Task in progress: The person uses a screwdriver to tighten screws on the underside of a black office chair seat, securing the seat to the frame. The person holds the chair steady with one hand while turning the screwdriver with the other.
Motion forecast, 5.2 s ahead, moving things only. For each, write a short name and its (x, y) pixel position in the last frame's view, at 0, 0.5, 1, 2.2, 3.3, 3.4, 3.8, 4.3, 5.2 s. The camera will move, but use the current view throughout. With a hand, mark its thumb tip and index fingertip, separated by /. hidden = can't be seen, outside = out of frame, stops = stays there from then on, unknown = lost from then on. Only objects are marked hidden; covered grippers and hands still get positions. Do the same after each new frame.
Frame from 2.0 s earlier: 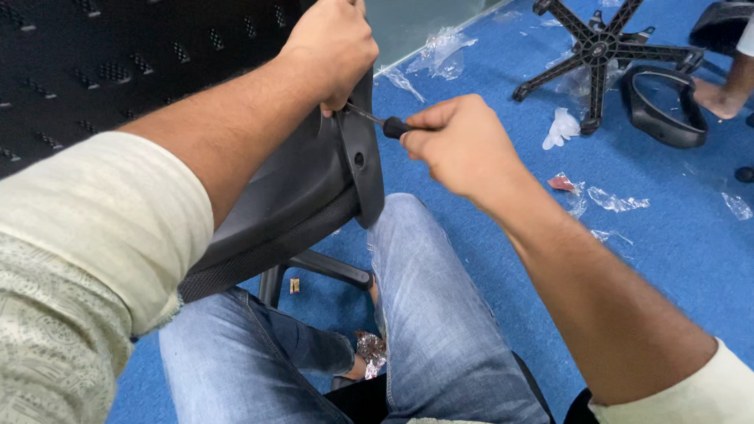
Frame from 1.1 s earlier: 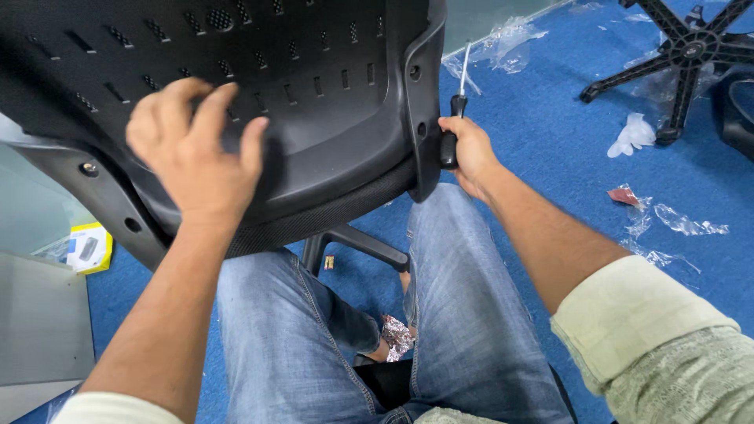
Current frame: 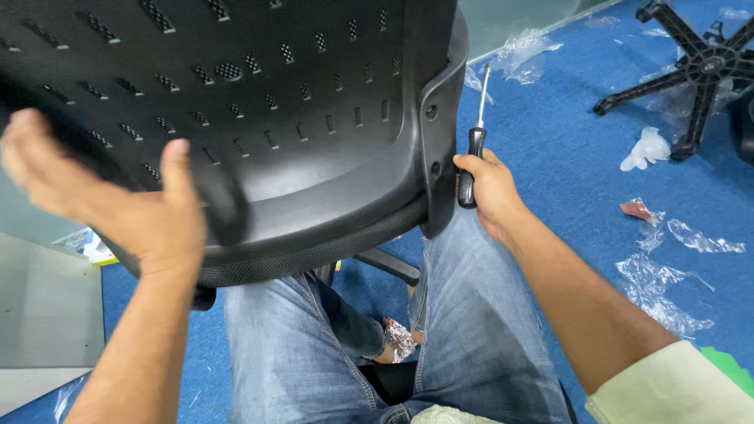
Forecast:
black-handled screwdriver: (476, 139) (484, 191) (465, 189) (473, 145) (467, 150) (472, 144) (469, 141) (465, 144) (462, 144)
black office chair: (259, 153) (296, 160) (295, 158) (315, 150) (317, 149) (319, 145) (314, 148) stops
left hand: (181, 161)/(64, 130) (432, 67)/(439, 44) (393, 109)/(416, 56) (400, 104)/(407, 46) (396, 102)/(413, 46) (397, 99)/(410, 46) (396, 102)/(412, 49) (394, 95)/(414, 47) (393, 97)/(409, 52)
right hand: (456, 154)/(457, 158) (487, 218)/(466, 206) (470, 208)/(454, 194) (472, 158)/(468, 171) (483, 154)/(477, 169) (485, 151)/(473, 152) (497, 142)/(470, 150) (484, 145)/(457, 157) (480, 144)/(459, 156)

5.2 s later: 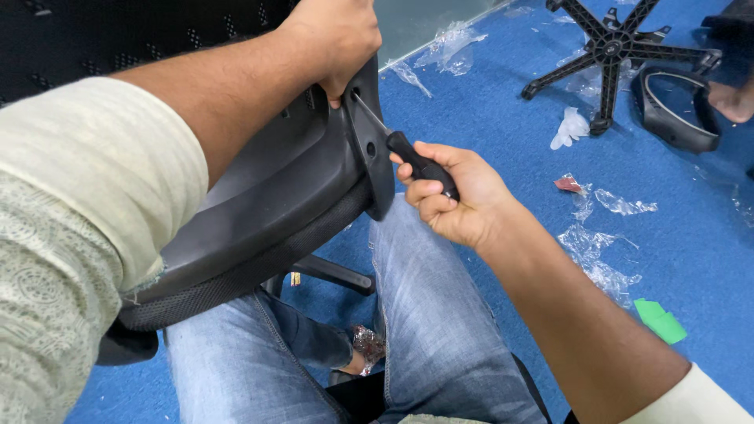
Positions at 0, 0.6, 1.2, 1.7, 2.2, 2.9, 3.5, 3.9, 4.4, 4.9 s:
black-handled screwdriver: (402, 146) (402, 124) (412, 136) (409, 132) (404, 136) (407, 142) (410, 134) (401, 130) (412, 133) (408, 140)
right hand: (419, 144)/(400, 158) (408, 139)/(420, 161) (431, 132)/(409, 139) (422, 128)/(416, 143) (415, 142)/(431, 172) (421, 146)/(422, 158) (432, 130)/(408, 147) (406, 136)/(410, 153) (440, 138)/(415, 137) (418, 140)/(421, 162)

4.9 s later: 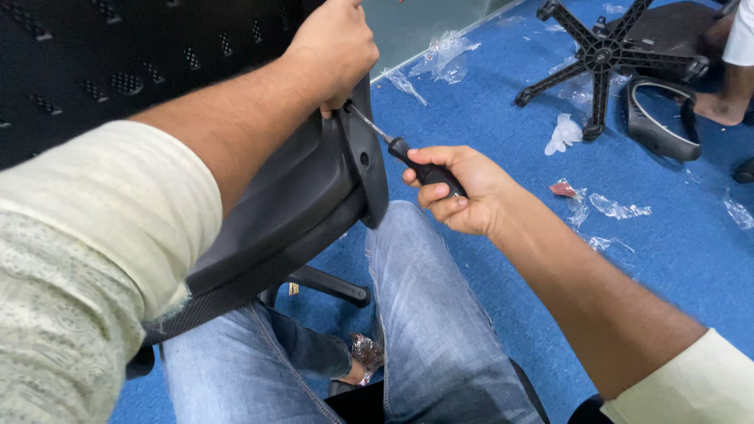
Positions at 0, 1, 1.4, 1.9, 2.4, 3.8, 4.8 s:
right hand: (411, 150)/(414, 172) (428, 148)/(395, 167) (411, 163)/(406, 175) (418, 150)/(384, 162) (418, 149)/(385, 159) (425, 167)/(400, 177) (415, 160)/(405, 175)

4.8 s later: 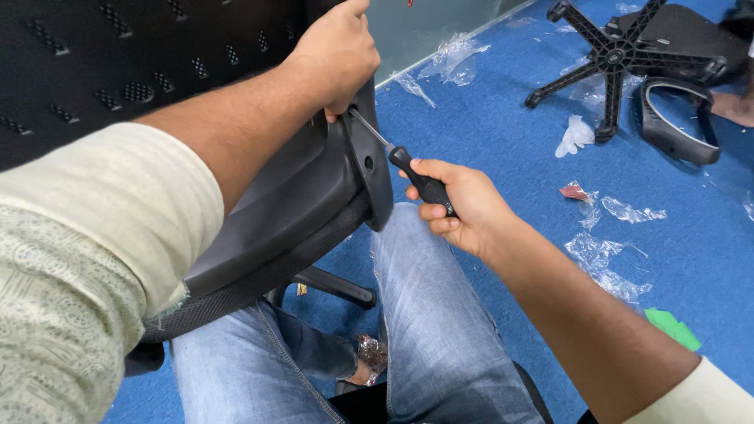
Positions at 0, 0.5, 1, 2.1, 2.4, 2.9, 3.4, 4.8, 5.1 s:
black-handled screwdriver: (403, 160) (402, 163) (404, 148) (397, 157) (407, 141) (398, 133) (404, 150) stops
right hand: (419, 161)/(409, 176) (420, 164)/(402, 177) (416, 155)/(415, 171) (411, 156)/(400, 172) (415, 134)/(412, 154) (412, 136)/(426, 156) (426, 147)/(405, 157) (432, 156)/(404, 170) (432, 158)/(412, 169)

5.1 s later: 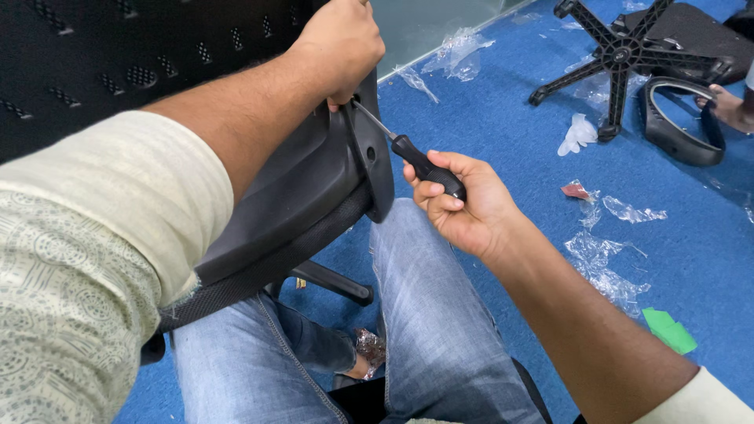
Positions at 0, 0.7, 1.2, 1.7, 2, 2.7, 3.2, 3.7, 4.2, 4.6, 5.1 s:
black-handled screwdriver: (406, 150) (407, 142) (409, 151) (411, 141) (407, 135) (410, 142) (412, 130) (403, 145) (408, 145) (410, 147) (406, 156)
right hand: (436, 154)/(416, 166) (434, 143)/(425, 157) (433, 154)/(423, 167) (433, 142)/(433, 154) (420, 152)/(421, 132) (447, 147)/(410, 165) (425, 138)/(420, 140) (431, 152)/(410, 150) (431, 145)/(417, 161) (436, 149)/(421, 166) (429, 159)/(407, 171)

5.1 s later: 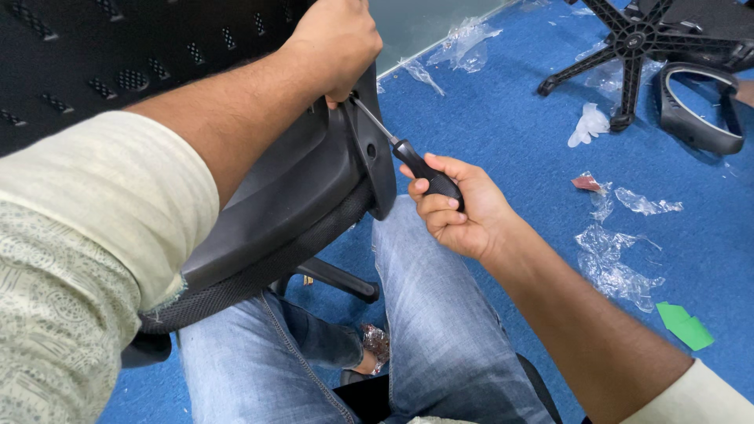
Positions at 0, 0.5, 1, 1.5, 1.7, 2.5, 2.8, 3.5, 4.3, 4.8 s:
black-handled screwdriver: (406, 153) (410, 142) (407, 133) (409, 142) (414, 137) (412, 150) (410, 152) (408, 155) (407, 153) (409, 149)
left hand: (324, 95)/(333, 61) (323, 98)/(324, 71) (322, 97)/(327, 63) (322, 96)/(330, 63) (322, 94)/(325, 70) (323, 96)/(330, 63) (323, 97)/(333, 67) stops
right hand: (430, 156)/(408, 169) (432, 143)/(421, 159) (435, 136)/(417, 153) (434, 143)/(413, 158) (436, 138)/(434, 148) (445, 160)/(422, 172) (445, 160)/(415, 171) (440, 165)/(414, 172) (438, 165)/(414, 172) (435, 153)/(424, 166)

